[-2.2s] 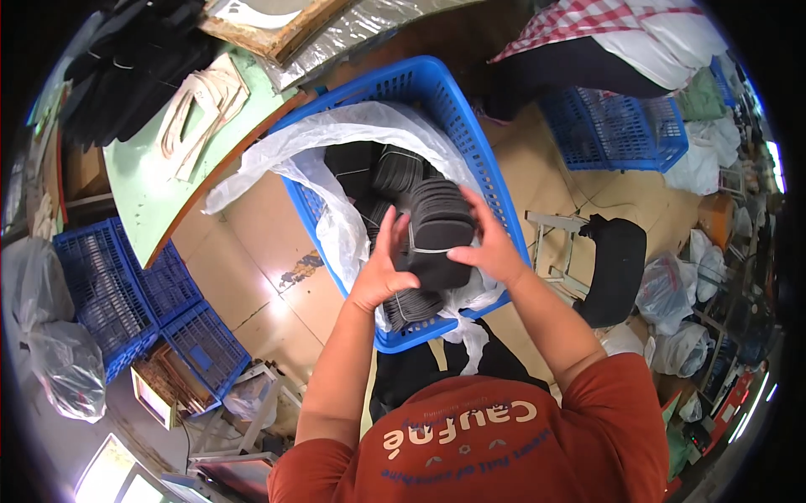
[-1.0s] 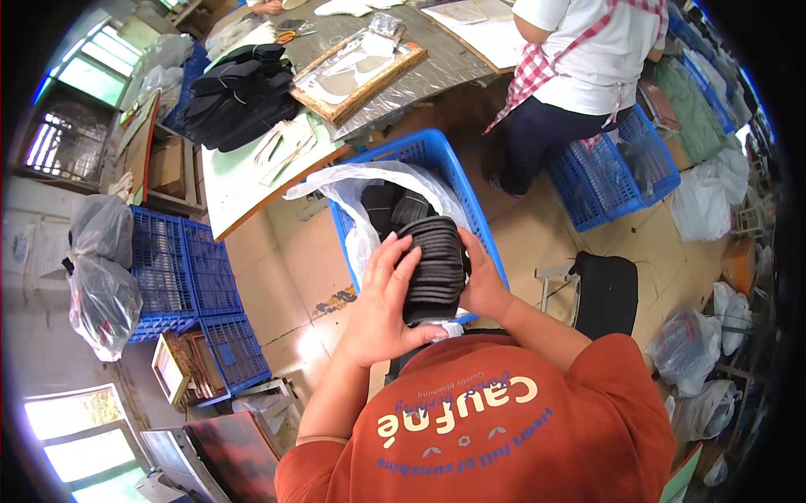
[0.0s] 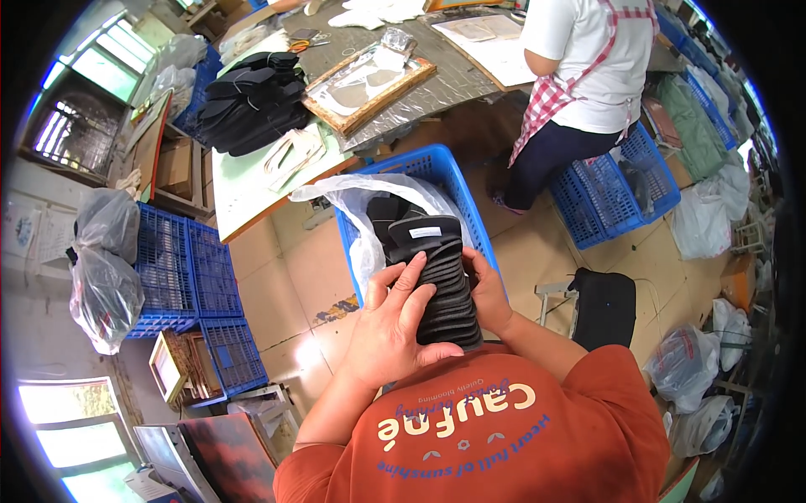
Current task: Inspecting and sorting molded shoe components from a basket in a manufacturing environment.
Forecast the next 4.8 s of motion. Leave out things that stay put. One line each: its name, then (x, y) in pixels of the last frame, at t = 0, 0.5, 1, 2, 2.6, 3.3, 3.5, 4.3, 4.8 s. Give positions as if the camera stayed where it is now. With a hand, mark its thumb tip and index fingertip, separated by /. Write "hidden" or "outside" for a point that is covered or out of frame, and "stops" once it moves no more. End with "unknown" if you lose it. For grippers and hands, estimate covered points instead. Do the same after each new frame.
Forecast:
left hand: (458, 359)/(427, 289) (455, 364)/(437, 284) (432, 345)/(436, 287) (416, 333)/(425, 299) (418, 322)/(428, 297) (415, 325)/(423, 297) (415, 323)/(423, 295) (414, 323)/(434, 298) (419, 325)/(436, 303)
right hand: (437, 292)/(449, 249) (439, 283)/(447, 249) (437, 286)/(445, 252) (428, 297)/(445, 257) (428, 297)/(447, 257) (431, 298)/(448, 260) (431, 298)/(448, 260) (435, 287)/(440, 262) (433, 286)/(434, 268)

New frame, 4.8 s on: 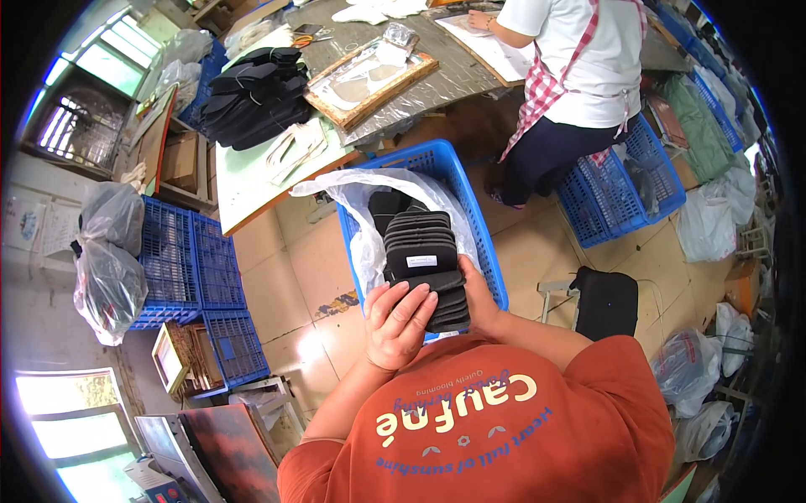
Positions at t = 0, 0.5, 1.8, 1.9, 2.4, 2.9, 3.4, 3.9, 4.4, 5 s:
tied bundle of black shoe pieces: (424, 267) (424, 268) (425, 269) (426, 269) (425, 271) (422, 279) (421, 291) (423, 274) (429, 295) hidden
tied bundle of black shoe pieces: hidden hidden (416, 217) (416, 217) (416, 217) (416, 217) (416, 217) (416, 217) (445, 251) (420, 232)
left hand: (413, 320)/(430, 298) (411, 320)/(428, 300) (419, 321)/(432, 304) (419, 321)/(432, 306) (422, 322)/(431, 313) (410, 329)/(421, 327) (384, 300)/(389, 294) (383, 280)/(384, 275) (439, 247)/(421, 223) (420, 285)/(410, 243)
right hand: (431, 281)/(432, 263) (430, 284)/(432, 266) (439, 276)/(431, 266) (437, 277)/(428, 268) (434, 279)/(427, 269) (427, 289)/(422, 283) (417, 305)/(416, 298) (441, 290)/(442, 257) (461, 283)/(468, 252) (425, 274)/(451, 256)

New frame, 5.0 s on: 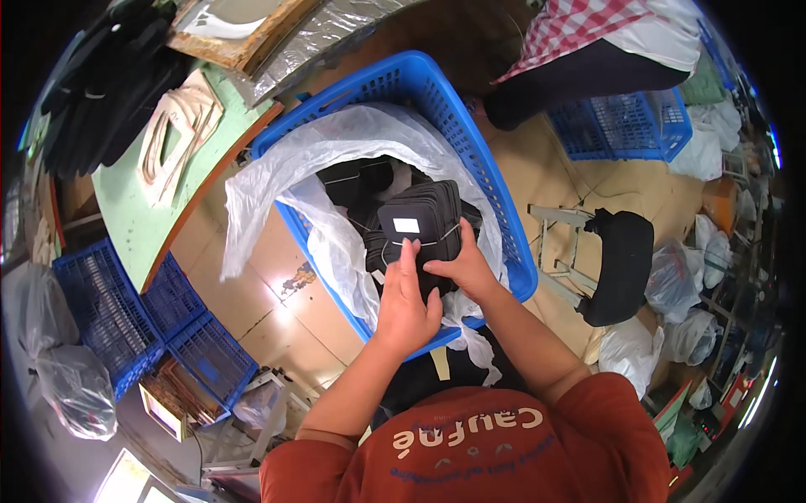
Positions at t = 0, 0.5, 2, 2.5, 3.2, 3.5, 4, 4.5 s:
tied bundle of black shoe pieces: (422, 223) (441, 321) (476, 391) (466, 387) (465, 388) (463, 375) stops
left hand: (431, 290)/(407, 240) (444, 330)/(398, 239) (477, 421)/(492, 415) (463, 408)/(480, 413) (465, 418)/(472, 413) (463, 412)/(481, 407) stops
right hand: (427, 264)/(450, 219) (455, 349)/(457, 250) (461, 363)/(454, 295) (454, 363)/(453, 290) (455, 364)/(455, 288) (454, 354)/(456, 278) stops

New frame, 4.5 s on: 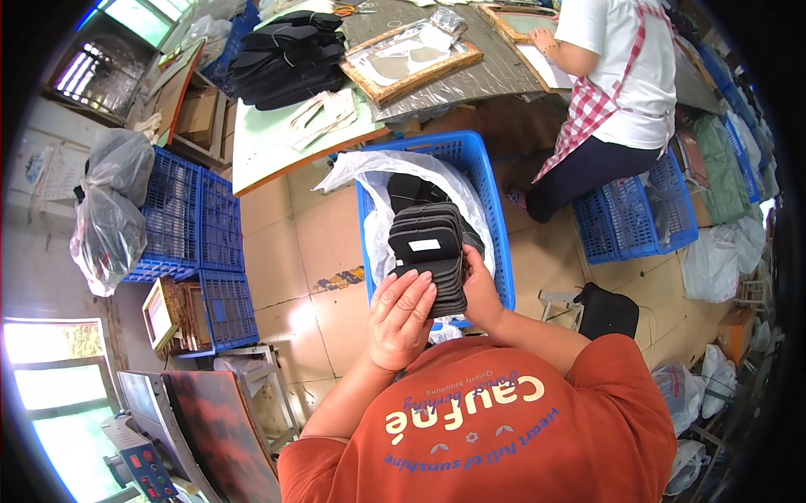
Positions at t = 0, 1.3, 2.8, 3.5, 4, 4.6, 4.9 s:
tied bundle of black shoe pieces: (428, 258) (424, 261) (418, 269) (413, 269) (405, 264) (436, 273) (446, 249)
left hand: (424, 315)/(433, 288) (421, 313)/(434, 293) (416, 317)/(433, 308) (414, 319)/(429, 312) (390, 295)/(405, 290) (389, 261)/(393, 254) (426, 234)/(425, 229)
right hand: (429, 285)/(447, 246) (427, 285)/(440, 252) (424, 291)/(431, 263) (420, 291)/(424, 269) (409, 291)/(414, 273) (440, 299)/(467, 274) (446, 278)/(477, 254)

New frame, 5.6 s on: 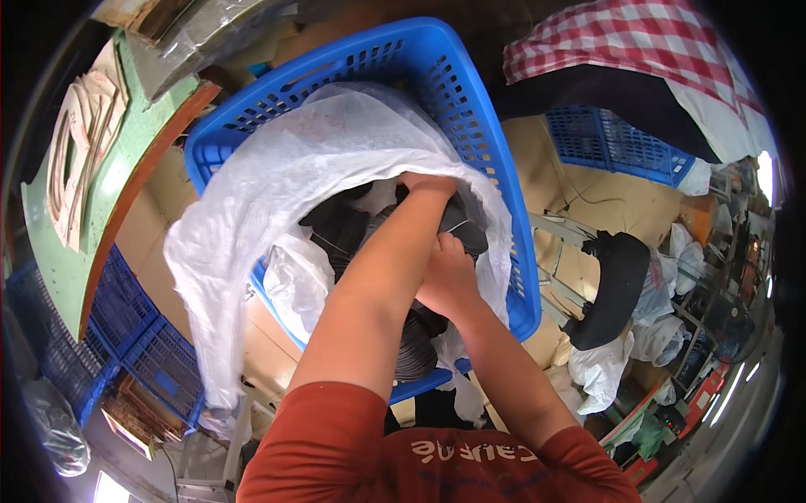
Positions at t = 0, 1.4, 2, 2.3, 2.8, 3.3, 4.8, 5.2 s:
tied bundle of black shoe pieces: (463, 236) (486, 273) stops
stack of black shoe pieces with white labels: hidden (370, 349) (430, 446) (456, 401) (504, 277) (505, 266) (468, 365) (499, 462)
left hand: (451, 159)/(433, 147) (354, 366)/(323, 336) (440, 502)/(332, 421) (444, 422)/(409, 352) (395, 155)/(388, 150) (424, 208)/(411, 190) (451, 411)/(402, 367) outside/(446, 431)
right hand: (399, 274)/(421, 243) (423, 399)/(428, 330) (471, 456)/(442, 374) (462, 424)/(454, 346) (519, 300)/(502, 253) (524, 275)/(501, 243) (511, 410)/(488, 315) (521, 475)/(474, 390)

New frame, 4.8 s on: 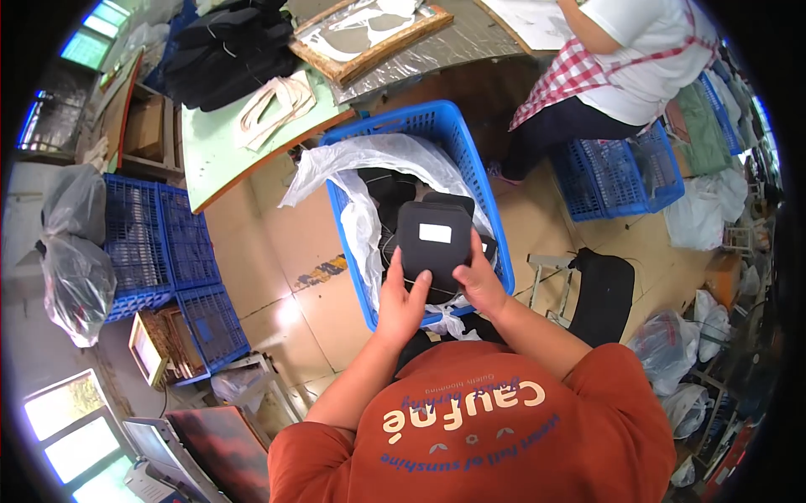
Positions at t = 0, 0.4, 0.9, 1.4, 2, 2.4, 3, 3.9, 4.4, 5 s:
stack of black shoe pieces with white labels: (437, 241) (450, 305) (445, 297) (397, 334) (351, 370) (250, 450) (249, 447) (231, 446) stops
left hand: (425, 275)/(403, 248) (397, 298)/(414, 246) (418, 286)/(419, 238) (346, 331)/(358, 291) (325, 409)/(311, 361) (246, 492)/(227, 446) (246, 483)/(235, 446) (264, 475)/(230, 471) (269, 475)/(234, 469) (269, 476)/(240, 475)
right hand: (458, 264)/(452, 224) (470, 334)/(443, 270) (461, 333)/(444, 258) (429, 354)/(390, 284) (382, 378)/(336, 327) (281, 447)/(226, 427) (284, 438)/(234, 432) (261, 448)/(224, 409) (264, 443)/(237, 411) (264, 447)/(240, 415)

